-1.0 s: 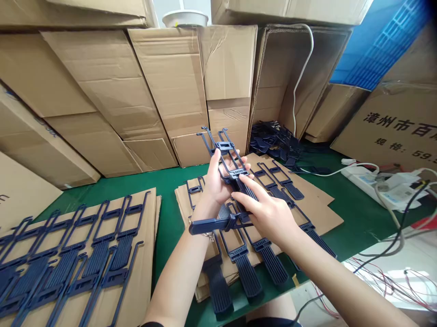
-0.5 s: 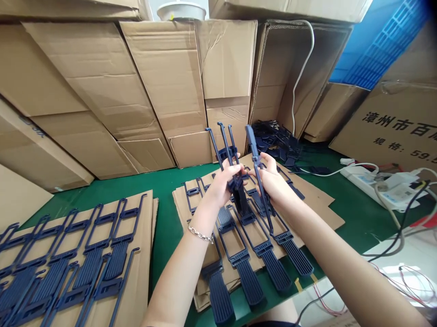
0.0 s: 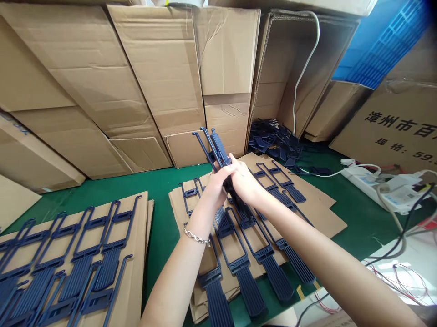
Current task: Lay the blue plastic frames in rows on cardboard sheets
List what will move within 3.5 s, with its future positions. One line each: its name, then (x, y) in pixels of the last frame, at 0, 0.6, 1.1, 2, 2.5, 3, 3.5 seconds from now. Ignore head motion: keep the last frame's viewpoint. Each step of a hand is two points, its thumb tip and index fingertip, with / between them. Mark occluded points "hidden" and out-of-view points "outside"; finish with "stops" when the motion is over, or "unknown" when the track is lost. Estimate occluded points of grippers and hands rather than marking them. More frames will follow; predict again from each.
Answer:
stack of blue plastic frames: (224, 168) (190, 169) (190, 164) (165, 165) (160, 165) stops
blue plastic frame: (314, 171) (310, 168) (305, 166) (330, 216) (326, 219) (324, 221) (318, 214)
left hand: (234, 165)/(235, 164) (181, 155)/(188, 158) (186, 154)/(194, 154) (151, 151)/(165, 150) (146, 152)/(156, 152) stops
right hand: (229, 168)/(224, 153) (310, 159)/(310, 159) (309, 159)/(310, 158) (332, 231)/(344, 222) (339, 233)/(341, 222) (331, 233)/(336, 221) (322, 224)/(330, 215)

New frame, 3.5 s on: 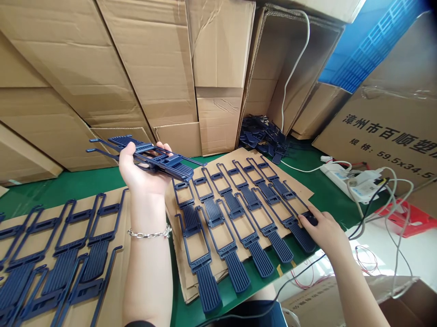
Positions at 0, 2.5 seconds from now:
stack of blue plastic frames: (149, 157) (168, 166)
left hand: (132, 143)/(146, 144) (160, 170)/(165, 161)
right hand: (301, 214)/(308, 206) (335, 222)/(332, 218)

